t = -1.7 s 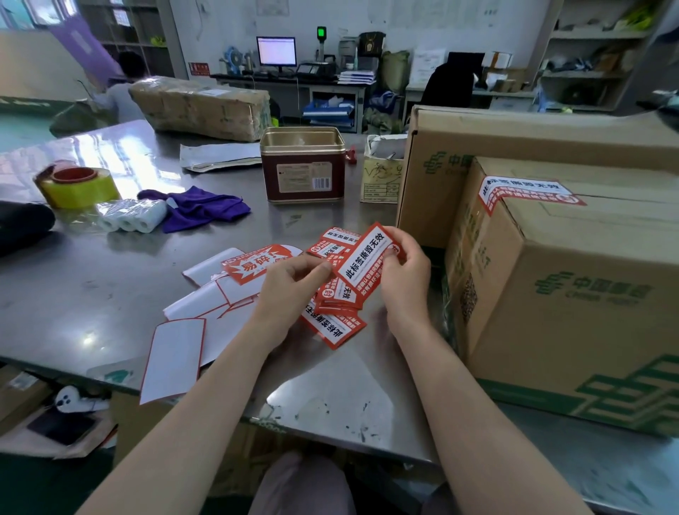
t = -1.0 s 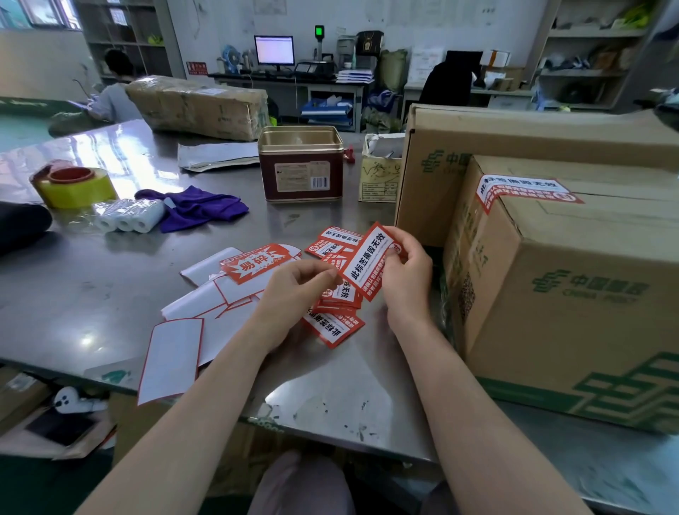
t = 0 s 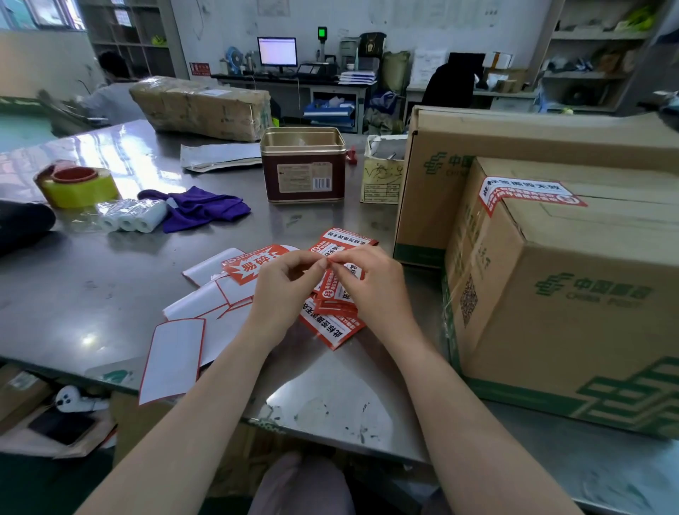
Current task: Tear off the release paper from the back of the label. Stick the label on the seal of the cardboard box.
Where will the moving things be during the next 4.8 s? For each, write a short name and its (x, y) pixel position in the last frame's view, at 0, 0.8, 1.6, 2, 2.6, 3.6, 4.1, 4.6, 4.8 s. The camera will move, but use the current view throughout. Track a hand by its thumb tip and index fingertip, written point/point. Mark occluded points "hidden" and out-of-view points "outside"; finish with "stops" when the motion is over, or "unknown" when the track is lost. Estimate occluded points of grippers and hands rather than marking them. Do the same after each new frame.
red and white seal label: (337, 271) (336, 261) (386, 250) (369, 238) (334, 244) (538, 102) (651, 153) (619, 182) (625, 183)
white release paper: hidden (318, 264) (288, 276) (277, 284) stops
left hand: (322, 256)/(329, 255) (317, 258)/(324, 260) (238, 266)/(227, 275) (267, 247)/(264, 231) (307, 242)/(302, 241) (487, 71)/(509, 115) (563, 142)/(553, 182) (565, 168)/(572, 168) (573, 170)/(579, 174)
right hand: (331, 263)/(330, 250) (348, 247)/(344, 249) (407, 239)/(397, 239) (388, 231)/(380, 233) (343, 218)/(343, 212) (607, 81)/(594, 95) outside outside/(674, 172) outside/(670, 173)

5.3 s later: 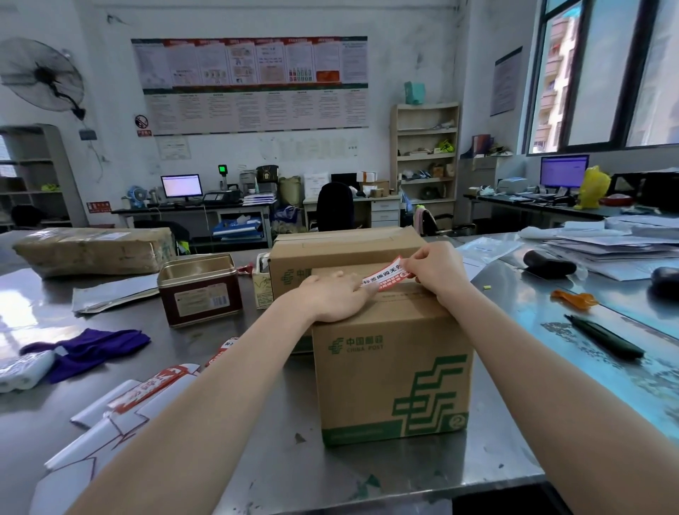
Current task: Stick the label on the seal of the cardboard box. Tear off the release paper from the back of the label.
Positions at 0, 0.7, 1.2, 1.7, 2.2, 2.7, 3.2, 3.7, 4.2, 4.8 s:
red and white seal label: (237, 383) (237, 383) (237, 383) (237, 383) (237, 383) (237, 383) (237, 383) (234, 378) (232, 376) (221, 359)
left hand: (377, 281)/(365, 277) (394, 299)/(361, 280) (442, 298)/(414, 281) (379, 291)/(365, 281) (366, 280)/(345, 315) (287, 294)/(297, 284) (207, 389)/(224, 372) (213, 379)/(213, 364) (220, 381)/(198, 353) (211, 366)/(198, 358)
right hand: (401, 258)/(403, 269) (434, 251)/(422, 263) (438, 248)/(424, 260) (404, 278)/(391, 286) (412, 277)/(427, 306) (318, 296)/(330, 325) (226, 353)/(230, 373) (231, 377)/(247, 369) (243, 364)/(240, 364) (236, 365)/(241, 363)

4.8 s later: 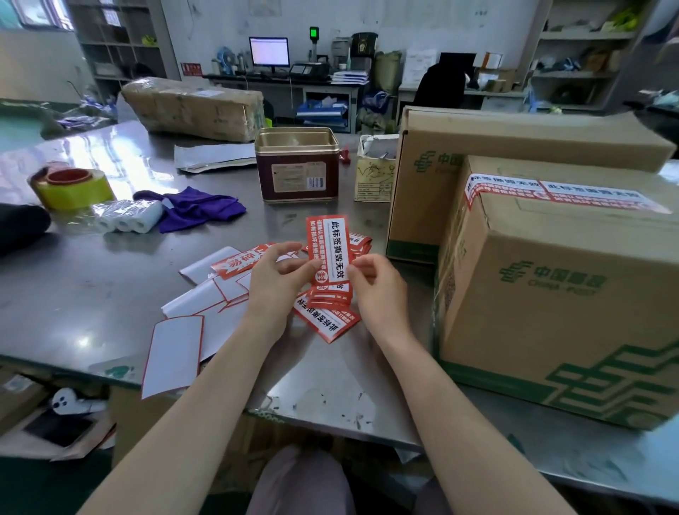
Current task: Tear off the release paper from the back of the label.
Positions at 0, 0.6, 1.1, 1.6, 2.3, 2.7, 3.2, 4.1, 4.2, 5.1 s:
red and white seal label: (329, 248) (333, 252) (350, 264) (367, 274) (333, 262) (336, 273) (335, 272) (339, 265) (340, 265) (341, 257)
left hand: (320, 254)/(305, 242) (314, 246)/(313, 248) (327, 259)/(329, 263) (334, 268)/(341, 273) (328, 262)/(337, 262) (328, 261)/(337, 260) (328, 262)/(337, 260) (325, 261)/(332, 265) (323, 259)/(329, 263) (300, 251)/(307, 255)
right hand: (347, 260)/(351, 259) (348, 256)/(349, 245) (373, 252)/(379, 241) (392, 247)/(388, 237) (332, 265)/(334, 254) (335, 263)/(337, 254) (336, 262)/(338, 253) (347, 253)/(351, 244) (352, 251)/(355, 242) (362, 247)/(391, 230)

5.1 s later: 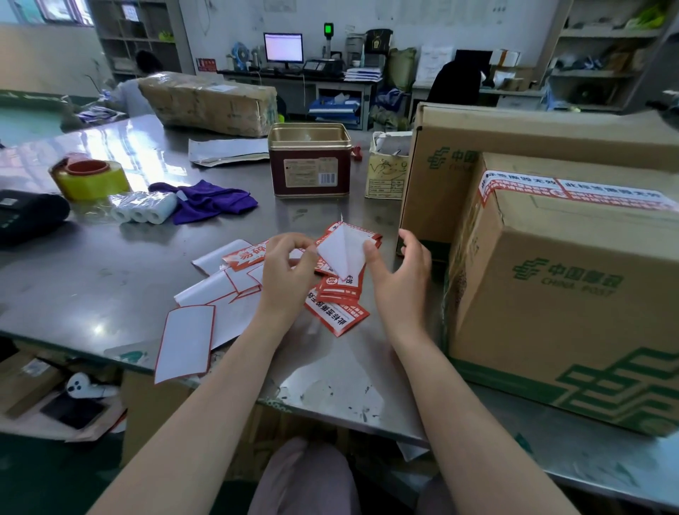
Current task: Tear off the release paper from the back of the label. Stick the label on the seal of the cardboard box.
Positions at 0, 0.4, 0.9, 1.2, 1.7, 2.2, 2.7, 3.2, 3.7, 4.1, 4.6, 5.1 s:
red and white seal label: (351, 252) (334, 255) (336, 258) (328, 221) (370, 70) outside outside outside outside outside outside outside
white release paper: (330, 251) (283, 250) (251, 277) stops
left hand: (311, 245)/(317, 249) (236, 237)/(239, 238) (217, 277)/(196, 269) (329, 216)/(323, 212) (400, 121)/(373, 113) outside/(636, 29) outside outside outside/(651, 192) outside/(642, 171) outside/(642, 162) outside
right hand: (372, 243)/(402, 226) (362, 244)/(388, 231) (348, 239)/(373, 223) (346, 199)/(372, 190) (405, 91)/(427, 83) outside outside outside outside outside outside outside

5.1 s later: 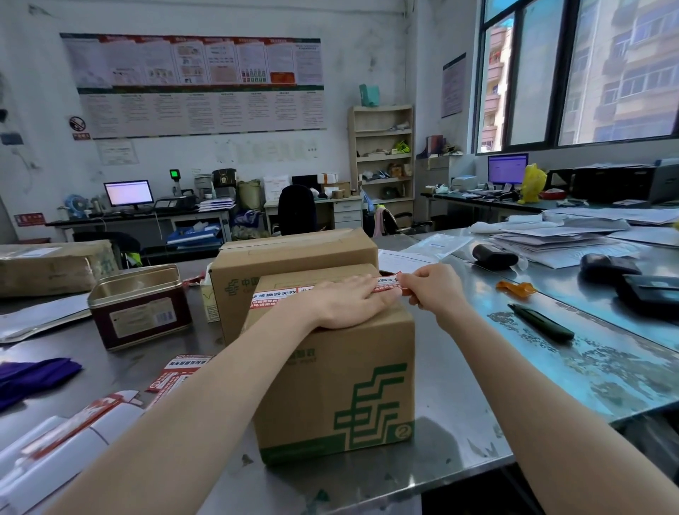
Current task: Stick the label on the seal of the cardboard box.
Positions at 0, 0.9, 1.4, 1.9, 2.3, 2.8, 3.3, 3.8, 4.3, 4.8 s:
red and white seal label: (384, 284) (377, 287) (370, 288) (365, 292) stops
small China Post cardboard box: (333, 364) (333, 364) (333, 364) (333, 364) (333, 364) (328, 367) (331, 367) (417, 364) (460, 328) (453, 291)
left hand: (397, 292)/(378, 274) (386, 297)/(371, 277) (357, 288)/(354, 300) (372, 309)/(361, 282) (365, 304)/(360, 284) (337, 297)/(330, 308) (298, 297)/(283, 304) (384, 288)/(379, 287) (428, 270)/(422, 278) (425, 238)/(420, 260)
right hand: (401, 273)/(402, 290) (403, 308)/(419, 322) (375, 289)/(366, 298) (382, 289)/(374, 299) (387, 282)/(373, 277) (383, 283)/(375, 288) (394, 292)/(390, 305) (472, 297)/(475, 311) (502, 260)/(506, 277) (488, 237)/(488, 253)

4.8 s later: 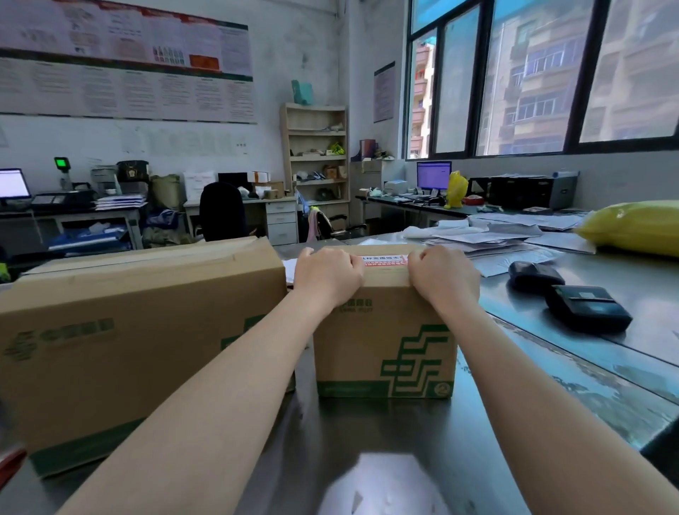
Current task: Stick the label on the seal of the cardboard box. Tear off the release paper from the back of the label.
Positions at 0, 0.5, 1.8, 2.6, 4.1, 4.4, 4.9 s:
small China Post cardboard box: (385, 323) (377, 310) (393, 320) (393, 320) hidden hidden hidden
large China Post cardboard box: (143, 356) (143, 356) (154, 381) (160, 451) (186, 417) stops
left hand: (349, 252)/(342, 282) (350, 243)/(340, 265) outside outside outside outside outside
right hand: (425, 250)/(425, 271) (419, 251)/(418, 256) (261, 298)/(285, 273) (252, 381)/(237, 313) outside outside outside

